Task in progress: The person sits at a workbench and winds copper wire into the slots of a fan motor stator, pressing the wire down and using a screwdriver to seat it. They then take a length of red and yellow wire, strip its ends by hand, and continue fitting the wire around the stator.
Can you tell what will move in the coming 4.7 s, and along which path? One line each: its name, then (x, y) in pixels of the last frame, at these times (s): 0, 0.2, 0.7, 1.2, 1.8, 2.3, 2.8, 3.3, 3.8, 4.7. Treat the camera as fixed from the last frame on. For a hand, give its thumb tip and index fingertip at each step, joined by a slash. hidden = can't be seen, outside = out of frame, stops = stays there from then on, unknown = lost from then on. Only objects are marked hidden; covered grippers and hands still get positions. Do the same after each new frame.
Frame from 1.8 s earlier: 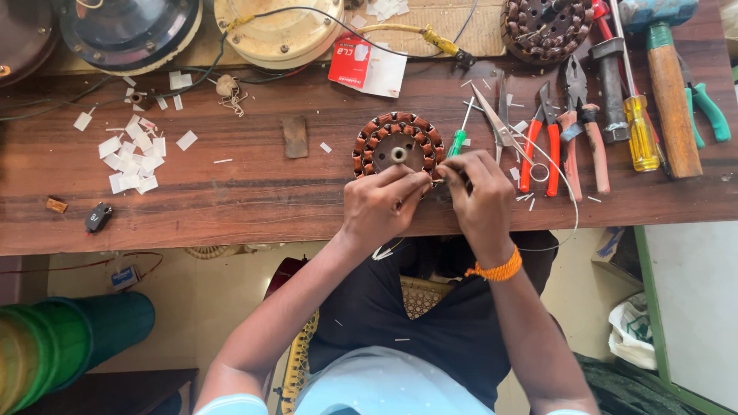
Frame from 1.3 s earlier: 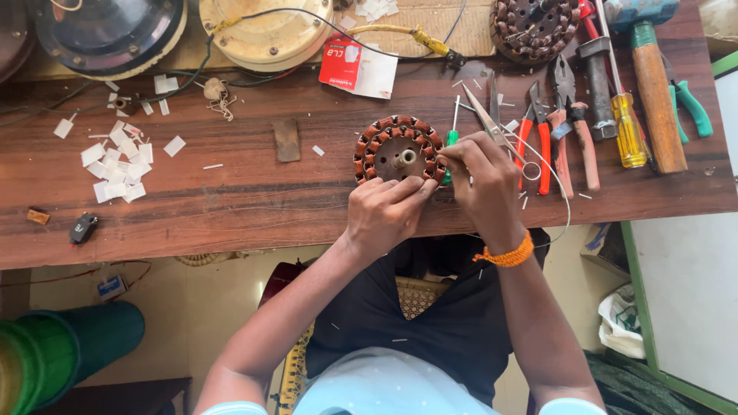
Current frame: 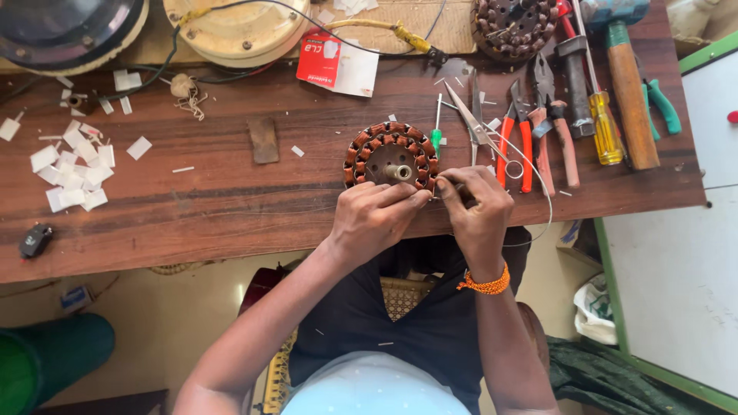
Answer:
copper-wound fan stator: (390, 165) (389, 165) (388, 165) (395, 171) (396, 170) (397, 170) (399, 172) (400, 171) stops
left hand: (415, 208)/(428, 195) (415, 202)/(425, 193) (416, 199)/(414, 191) (412, 211)/(427, 200) (431, 206)/(431, 197) (428, 206)/(429, 198) (432, 210)/(434, 200) (433, 210)/(431, 201) (438, 214)/(437, 204) (442, 208)/(441, 196)
right hand: (439, 180)/(445, 173) (436, 178)/(443, 172) (433, 183)/(439, 177) (437, 186)/(441, 178) (442, 183)/(446, 176) (434, 208)/(440, 201) (436, 211)/(441, 201) (437, 221)/(442, 211) (447, 223)/(450, 215) (461, 203)/(467, 198)

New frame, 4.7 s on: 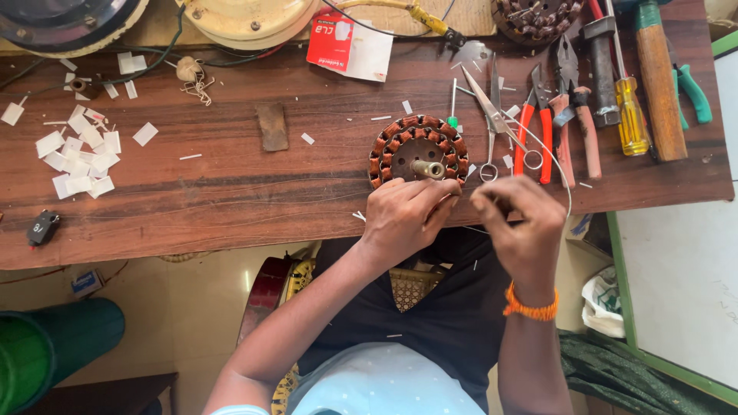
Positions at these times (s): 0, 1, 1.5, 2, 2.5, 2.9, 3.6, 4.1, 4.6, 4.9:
right hand: (475, 194)/(482, 189) (455, 188)/(459, 182) (456, 202)/(460, 194) (461, 212)/(467, 204) (461, 201)/(469, 194) (467, 198)/(473, 192) (467, 203)/(475, 188) (467, 200)/(471, 194) (468, 198)/(487, 190) (472, 198)/(471, 188)

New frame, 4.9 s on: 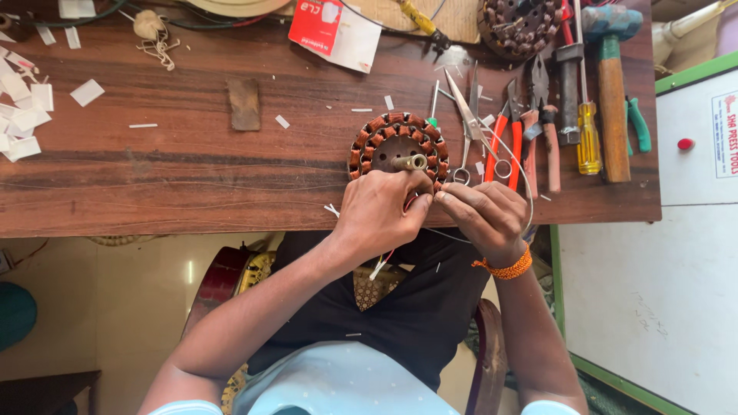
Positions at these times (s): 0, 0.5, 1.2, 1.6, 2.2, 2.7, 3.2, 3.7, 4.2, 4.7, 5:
red, yellow and blue lead wire bundle: (381, 264) hidden hidden (385, 227) (389, 235) (348, 256) (362, 282) (368, 263) (345, 259) (360, 246) (353, 249)
left hand: (426, 198)/(426, 194) (422, 202)/(423, 196) (431, 231)/(425, 202) (387, 184)/(393, 141) (390, 167)/(393, 141) (360, 267)/(353, 234) (363, 273)/(368, 262) (369, 260)/(374, 251) (348, 246)/(352, 236) (348, 264)/(355, 247) (404, 295)/(417, 271)
right hand: (442, 201)/(443, 191) (451, 198)/(443, 187) (475, 200)/(455, 213) (394, 242)/(399, 222) (378, 233)/(379, 213) (370, 273)/(376, 261) (368, 293)/(357, 286) (378, 272)/(381, 263) (418, 279)/(422, 270) (424, 283)/(429, 277) (423, 276)/(427, 276)

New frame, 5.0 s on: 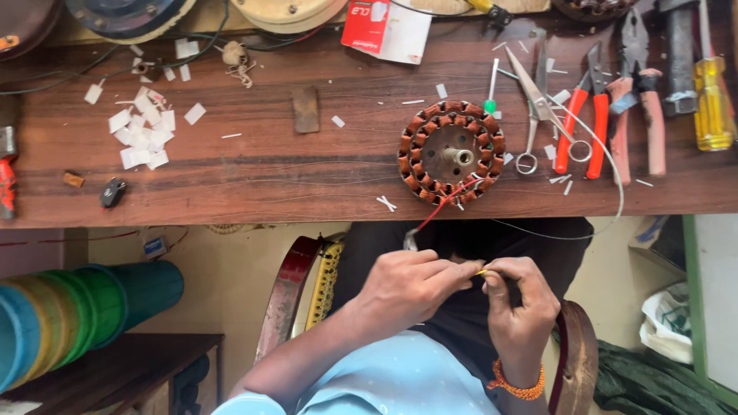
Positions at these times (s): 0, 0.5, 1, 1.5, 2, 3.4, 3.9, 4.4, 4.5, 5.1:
red, yellow and blue lead wire bundle: (413, 240) (408, 212) (407, 231) (463, 214) (475, 194) (468, 180) (470, 181) (473, 185) (474, 184) (450, 248)
left hand: (464, 288)/(477, 264) (409, 209)/(408, 193) (392, 160)/(399, 162) (437, 210)/(454, 199) (452, 206)/(473, 188) (456, 206)/(477, 186) (458, 209)/(483, 191) (468, 215)/(480, 200) (475, 209)/(482, 198) (485, 202)/(493, 192)
right hand: (487, 270)/(493, 271) (486, 227)/(485, 221) (463, 183)/(473, 175) (512, 218)/(511, 216) (526, 240)/(524, 230) (511, 204)/(521, 203) (511, 187)/(522, 185) (496, 178)/(505, 174) (496, 182)/(505, 178) (506, 204)/(514, 198)

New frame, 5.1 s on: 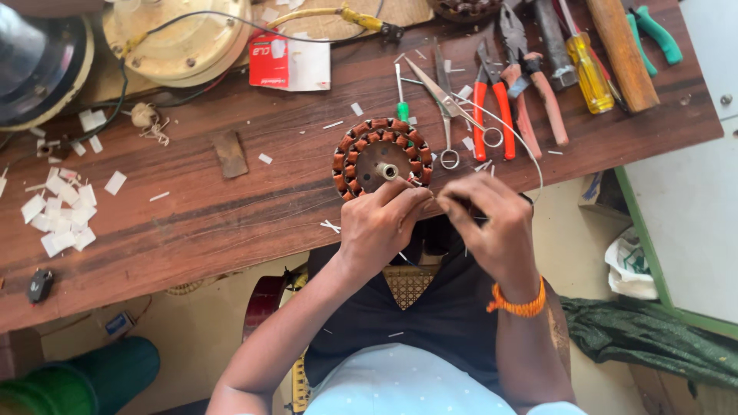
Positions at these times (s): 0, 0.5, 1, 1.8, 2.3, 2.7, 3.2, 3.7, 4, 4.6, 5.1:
copper-wound fan stator: (383, 165) (384, 164) (382, 165) (390, 166) (394, 166) (396, 168) stops
red, yellow and blue lead wire bundle: (404, 254) (403, 257) (409, 216) (413, 218) (415, 210) (420, 210) (422, 211) (423, 217) (417, 223) hidden hidden
left hand: (425, 202)/(429, 191) (417, 210)/(428, 193) (430, 205)/(430, 197) (436, 205)/(437, 196) (437, 205)/(438, 197) (437, 209)/(440, 199) (438, 209)/(441, 200) (442, 211)/(440, 199) (435, 217)/(442, 201) stops
right hand: (443, 200)/(448, 193) (451, 189)/(457, 183) (456, 190)/(463, 183) (446, 173)/(453, 167) (446, 184)/(453, 178) (448, 186)/(454, 180) (449, 183)/(457, 180) (448, 218)/(453, 213) (448, 195)/(454, 187) (445, 222)/(449, 213) (453, 201)/(458, 195)

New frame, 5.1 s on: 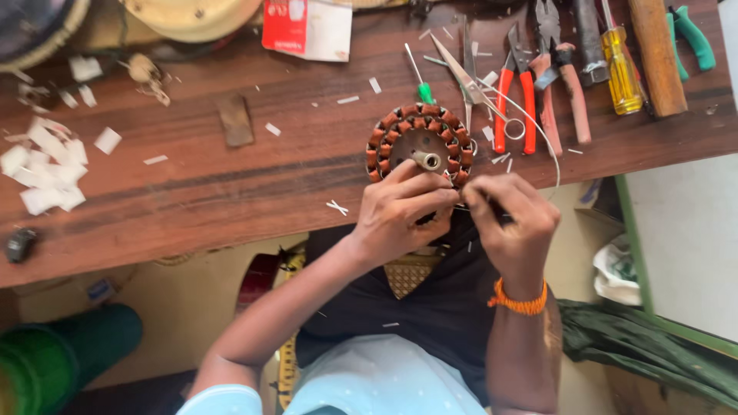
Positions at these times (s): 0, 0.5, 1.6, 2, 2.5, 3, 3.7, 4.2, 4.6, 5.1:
left hand: (445, 209)/(454, 196) (449, 206)/(456, 189) (451, 209)/(453, 193) (452, 210)/(455, 191) (458, 215)/(464, 193) (470, 191)/(457, 190) (468, 190)/(457, 189) (468, 193)/(457, 190) (465, 193)/(457, 189) (462, 191)/(456, 187)
right hand: (465, 192)/(471, 187) (466, 180)/(473, 175) (461, 206)/(470, 200) (462, 203)/(470, 197) (471, 194)/(482, 192) (492, 203)/(490, 184) (478, 198)/(478, 182) (476, 199)/(476, 184) stops

